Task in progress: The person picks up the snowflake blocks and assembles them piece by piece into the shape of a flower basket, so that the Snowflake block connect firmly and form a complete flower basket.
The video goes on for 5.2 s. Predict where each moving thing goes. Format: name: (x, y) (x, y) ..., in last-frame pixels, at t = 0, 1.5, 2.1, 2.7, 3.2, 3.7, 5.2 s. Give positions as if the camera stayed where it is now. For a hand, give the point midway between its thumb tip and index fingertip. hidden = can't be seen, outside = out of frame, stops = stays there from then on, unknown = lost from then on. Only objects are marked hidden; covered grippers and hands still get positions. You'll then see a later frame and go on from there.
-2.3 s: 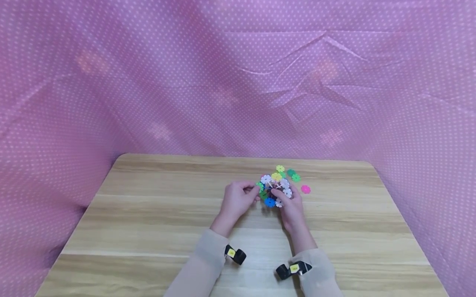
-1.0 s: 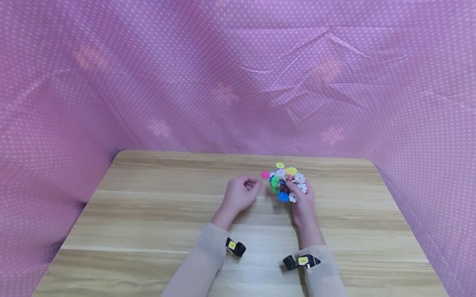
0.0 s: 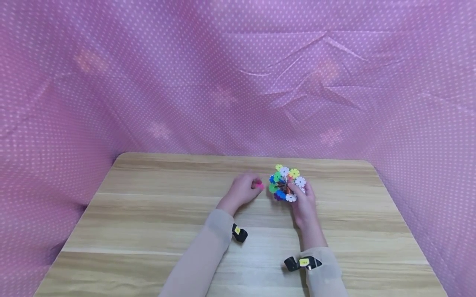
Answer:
multicolored snowflake block basket: (286, 185) (276, 192) (276, 193) (271, 190) (242, 182) (221, 177) (221, 177)
pink snowflake block: (260, 186) (261, 194) (265, 195) (256, 189) (227, 179) hidden (208, 177)
left hand: (259, 185) (256, 191) (260, 194) (254, 190) (228, 180) (206, 174) (272, 192)
right hand: (288, 179) (275, 186) (275, 186) (272, 187) (261, 191) (282, 189) (302, 191)

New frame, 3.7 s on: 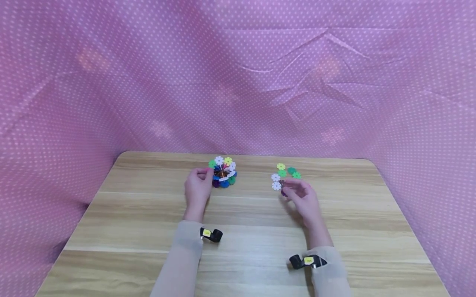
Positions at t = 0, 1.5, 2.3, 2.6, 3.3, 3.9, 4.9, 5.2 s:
white snowflake block: (277, 186) (275, 189) (259, 187) (259, 186) (261, 186) (262, 188) stops
pink snowflake block: hidden (306, 189) (286, 186) (275, 187) (271, 186) (270, 188) stops
left hand: (207, 170) (272, 188) (254, 187) (254, 185) (257, 186) stops
right hand: (282, 185) (302, 188) (283, 184) (274, 186) (270, 186) (269, 190) stops

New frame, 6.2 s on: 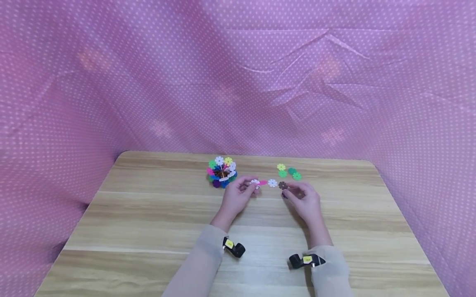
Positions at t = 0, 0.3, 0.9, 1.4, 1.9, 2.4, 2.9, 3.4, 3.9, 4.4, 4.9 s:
white snowflake block: (255, 183) (256, 184) (257, 185) (256, 184) (257, 185) (258, 186) (260, 187) (261, 190) (261, 199) (256, 201) (254, 200)
pink snowflake block: (263, 183) (264, 183) (264, 184) (265, 185) (265, 185) (266, 187) (267, 188) (267, 190) (265, 194) hidden hidden
purple snowflake block: (284, 195) (284, 195) (286, 194) (287, 186) (277, 186) (274, 187) (274, 187) (273, 189) (270, 187) (264, 189) (262, 188)
right hand: (283, 188) (284, 190) (282, 194) (285, 186) (276, 185) (273, 187) (273, 187) (272, 188) (271, 186) (275, 188) (278, 186)

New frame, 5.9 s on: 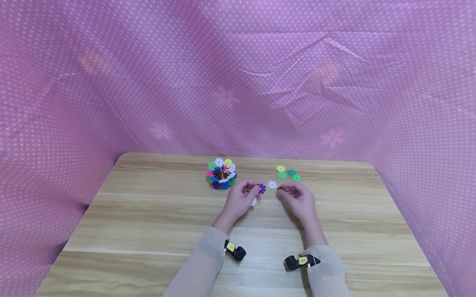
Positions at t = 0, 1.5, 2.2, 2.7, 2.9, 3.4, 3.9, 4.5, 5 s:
brown snowflake block: (280, 189) (271, 192) (270, 195) (270, 193) stops
light green snowflake block: (297, 177) (297, 177) (297, 177) (297, 177) (297, 177) (297, 177) (298, 176) (296, 180) (278, 188)
right hand: (277, 189) (268, 195) (268, 196) (268, 194) (269, 193) (288, 183) (295, 176) (293, 182) (277, 188)

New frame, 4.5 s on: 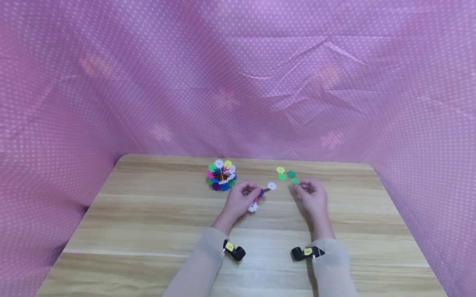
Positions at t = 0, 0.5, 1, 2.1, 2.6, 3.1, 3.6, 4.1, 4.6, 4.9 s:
white snowflake block: (253, 207) (252, 208) (251, 207) (251, 207) (251, 206) (264, 218) (265, 216) (257, 219) stops
purple snowflake block: (260, 194) (260, 194) (259, 194) (259, 195) (259, 195) (261, 203) (256, 203) (253, 203) stops
brown snowflake block: (266, 191) (266, 192) (264, 192) (265, 192) (264, 192) (261, 194) (258, 196) hidden hidden hidden
light green snowflake block: (295, 182) (277, 190) (273, 190) (272, 190) (270, 189) (267, 191) (260, 190) stops
right hand: (292, 184) (275, 190) (272, 190) (272, 190) (269, 190) (268, 190) (270, 187) (268, 188) (267, 193) (270, 187)

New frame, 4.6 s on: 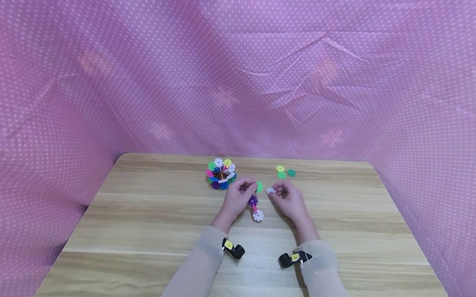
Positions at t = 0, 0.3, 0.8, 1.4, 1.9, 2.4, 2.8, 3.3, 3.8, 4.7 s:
white snowflake block: (258, 216) (257, 216) (261, 215) (249, 216) (247, 219) (256, 220) (261, 219) stops
dark green snowflake block: (292, 173) (292, 173) (292, 173) (292, 173) (292, 173) (292, 173) (292, 173) (290, 172) (290, 174) (273, 183)
right hand: (267, 190) (270, 184) (267, 188) (265, 189) (263, 193) (266, 188) (276, 181) (288, 171) (287, 176) (272, 182)

